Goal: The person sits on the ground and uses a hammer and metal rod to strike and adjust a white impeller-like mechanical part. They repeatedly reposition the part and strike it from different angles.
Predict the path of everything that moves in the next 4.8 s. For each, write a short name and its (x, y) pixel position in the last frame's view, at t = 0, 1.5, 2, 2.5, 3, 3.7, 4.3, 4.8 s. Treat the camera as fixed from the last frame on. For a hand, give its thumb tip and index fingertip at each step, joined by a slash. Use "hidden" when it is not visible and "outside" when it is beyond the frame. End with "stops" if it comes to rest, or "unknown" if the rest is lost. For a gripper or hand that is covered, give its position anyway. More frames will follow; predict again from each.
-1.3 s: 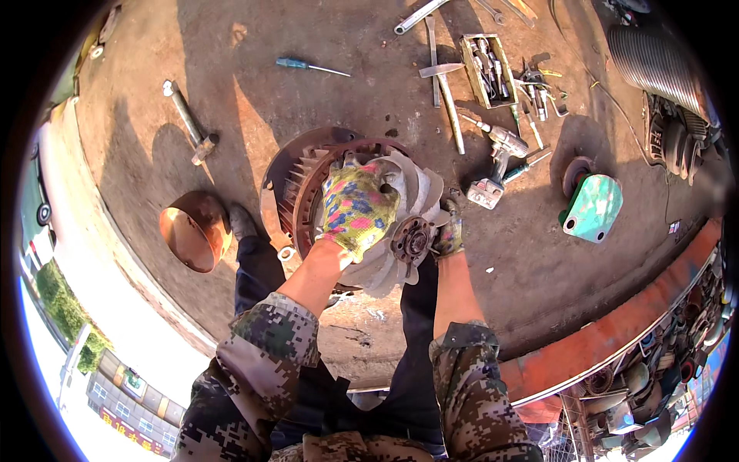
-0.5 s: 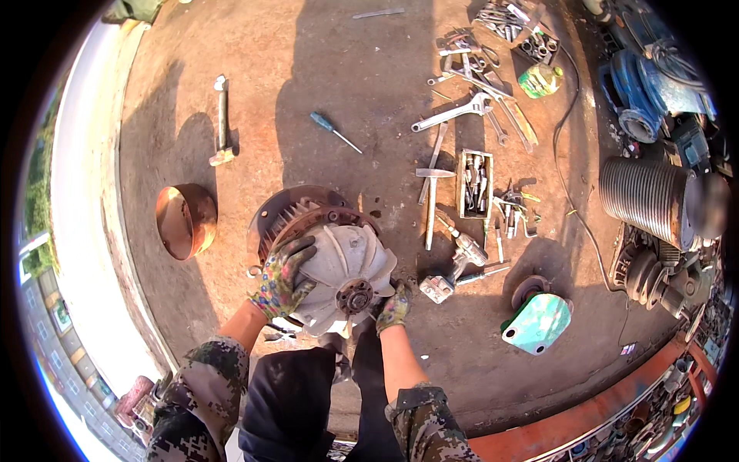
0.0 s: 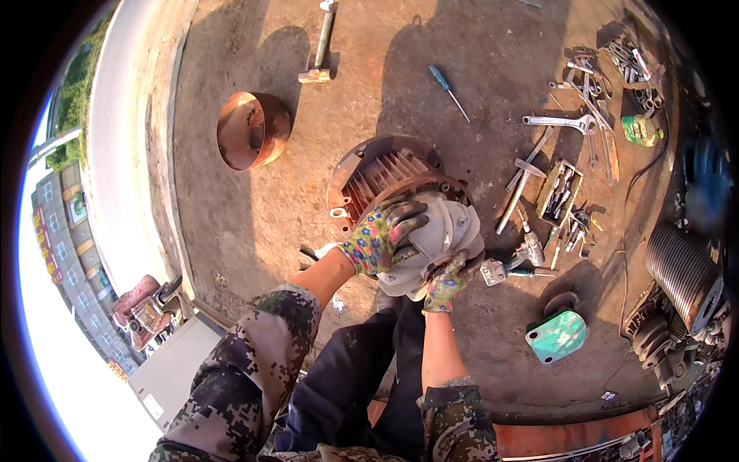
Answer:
rusty motor with white impeller: (416, 225) (409, 234) (440, 258) (399, 257) (455, 270) (441, 214) (447, 202) (447, 193)
sledgehammer: (320, 52) (285, 90) (336, 255) (342, 244) (356, 286) (458, 312) (482, 236) (483, 218)
left hand: (411, 251)/(428, 218) (272, 96)/(287, 82) (278, 273)/(308, 230) (289, 234)/(331, 232) (316, 251)/(360, 272) (443, 189)/(448, 170) (440, 173)/(458, 157) (443, 172)/(458, 150)
right hand: (459, 251)/(474, 256) (470, 271)/(482, 266) (367, 290)/(404, 260) (380, 271)/(417, 261) (461, 356)/(491, 336) (437, 330)/(451, 326) (463, 252)/(479, 248) (465, 231)/(476, 231)

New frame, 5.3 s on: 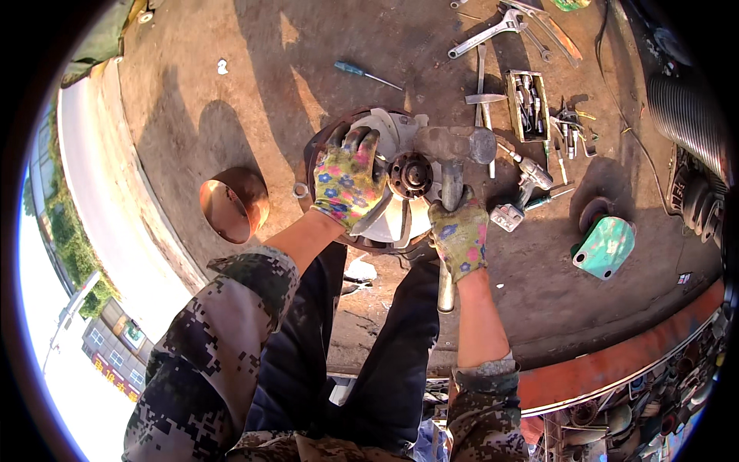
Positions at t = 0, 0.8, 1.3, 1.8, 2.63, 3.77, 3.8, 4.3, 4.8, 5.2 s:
rusty motor with white impeller: (393, 181) (388, 184) (393, 182) (389, 184) (374, 182) (380, 182) (382, 183) (391, 180) stops
sledgehammer: (453, 169) (451, 164) (453, 236) (446, 234) (438, 202) (449, 179) (451, 178) (475, 189) (472, 185) (478, 186)
left hand: (376, 163)/(375, 131) (377, 165)/(374, 134) (376, 160)/(374, 135) (374, 161)/(374, 135) (356, 155)/(357, 131) (360, 153)/(357, 129) (359, 154)/(356, 130) (344, 153)/(354, 129) stops
right hand: (433, 202)/(446, 194) (435, 201)/(449, 193) (429, 263)/(441, 254) (427, 270)/(440, 256) (410, 240)/(418, 234) (431, 224)/(438, 214) (431, 225)/(438, 215) (452, 223)/(462, 216) (454, 225)/(463, 217) (460, 228)/(471, 221)

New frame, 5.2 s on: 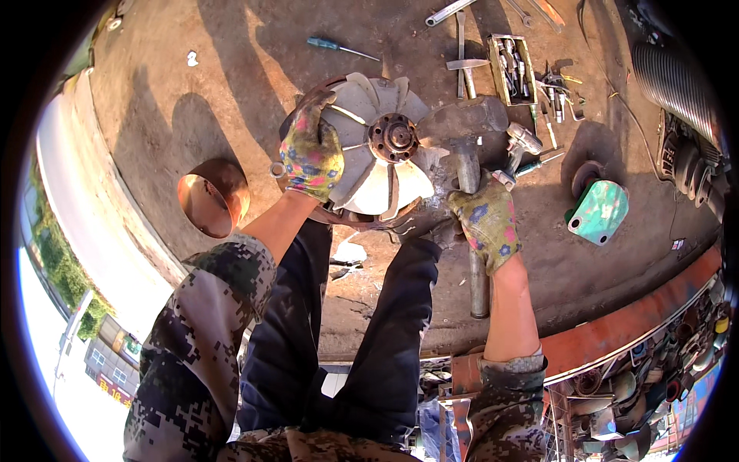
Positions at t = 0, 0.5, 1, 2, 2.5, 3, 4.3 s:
sledgehammer: (465, 148) (485, 143) (501, 169) (466, 171) (471, 156) (466, 158) (520, 261)
right hand: (450, 194)/(461, 186) (464, 189)/(472, 182) (458, 204)/(462, 198) (441, 208)/(449, 199) (450, 196)/(462, 188) (453, 199)/(466, 186) (510, 288)/(515, 281)

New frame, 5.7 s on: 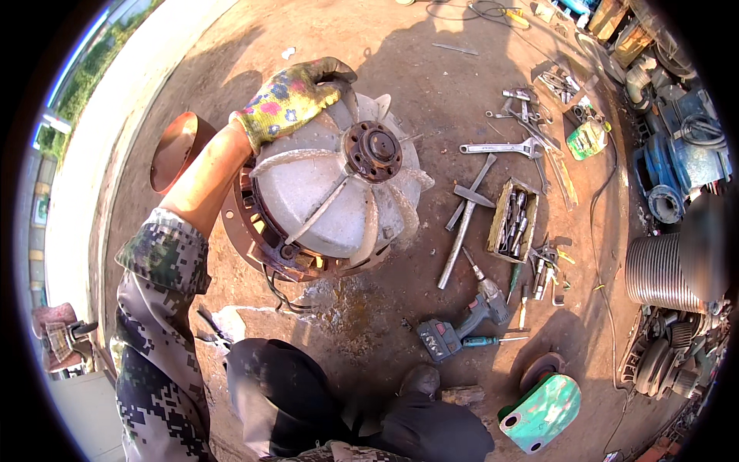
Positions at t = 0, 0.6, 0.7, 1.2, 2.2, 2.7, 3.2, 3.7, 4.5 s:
rusty motor with white impeller: (333, 185) (341, 221) (315, 220) (324, 227) (322, 236) (326, 237) (321, 235) (312, 234) (322, 236)
small cross-peen hammer: (462, 229) (462, 229) (462, 229) (462, 229) (462, 229) (473, 219) (469, 225) (464, 251) (468, 179)
left hand: (338, 89)/(347, 81) (312, 146)/(320, 126) (303, 150)/(313, 129) (301, 157)/(313, 136) (279, 179)/(289, 156) (272, 177)/(282, 155) (265, 176)/(275, 157) (250, 178)/(258, 158) (270, 185)/(284, 166)
right hand: (451, 417)/(461, 415) (460, 396)/(463, 393) (446, 369)/(452, 365) (444, 327)/(454, 332) (442, 317)/(451, 316) (439, 264)/(460, 250) (450, 246)/(445, 250) (449, 288)/(459, 284) (458, 219)/(477, 218)

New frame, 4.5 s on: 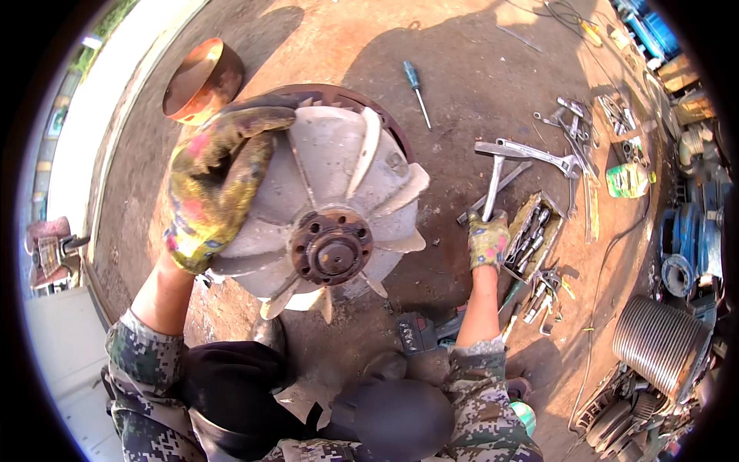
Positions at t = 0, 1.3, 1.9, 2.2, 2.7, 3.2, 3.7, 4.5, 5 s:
sledgehammer: hidden hidden hidden hidden hidden hidden (465, 376) (486, 342) (476, 315)
small cross-peen hammer: (495, 179) (318, 456) (473, 241) (441, 257) stops
flat metal rod: (499, 188) (480, 351) (343, 177) (372, 200) (378, 195) (404, 199) (417, 195) (414, 187) (429, 191)
left hand: (266, 142)/(288, 120) (390, 370)/(417, 361) (264, 318)/(251, 301) (269, 318)/(260, 298) (276, 318)/(275, 302) (286, 327)/(298, 319) (314, 325)/(323, 315) (322, 323)/(322, 305) (329, 322)/(333, 305)
right hand: (472, 216)/(491, 220) (450, 418)/(440, 386) (473, 249)/(484, 242) (441, 353)/(450, 352) (452, 392)/(459, 391) (457, 399)/(464, 397) (440, 388)/(451, 376) (426, 351)/(446, 338) (427, 333)/(453, 315)

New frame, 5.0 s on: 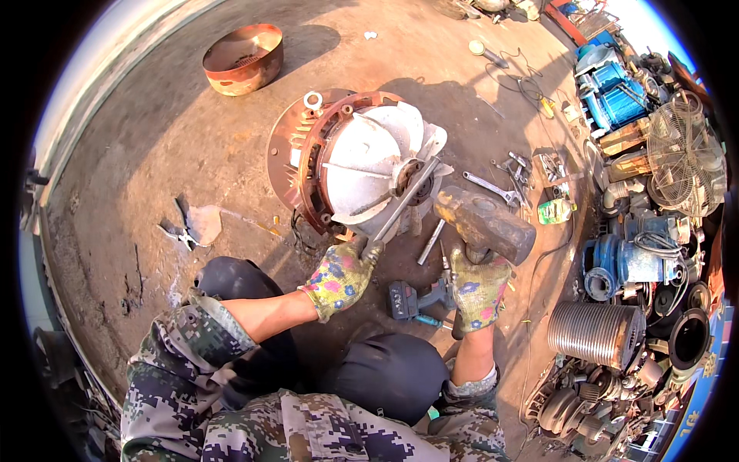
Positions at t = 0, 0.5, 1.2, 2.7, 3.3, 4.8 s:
sledgehammer: (483, 229) (476, 265) (519, 244) (465, 258) (461, 241) (500, 224)
flat metal rod: (404, 202) (403, 215) (393, 208) (382, 201) (385, 195) (399, 162)
left hand: (376, 248)/(368, 244) (374, 254)/(361, 252) (373, 248)/(357, 246) (323, 185)/(319, 180) (357, 169)/(320, 187) (345, 151)/(343, 141)
right hand: (455, 244)/(467, 234) (449, 272)/(460, 261) (489, 239)/(488, 242) (434, 270)/(450, 255) (440, 248)/(452, 236) (480, 227)/(491, 218)

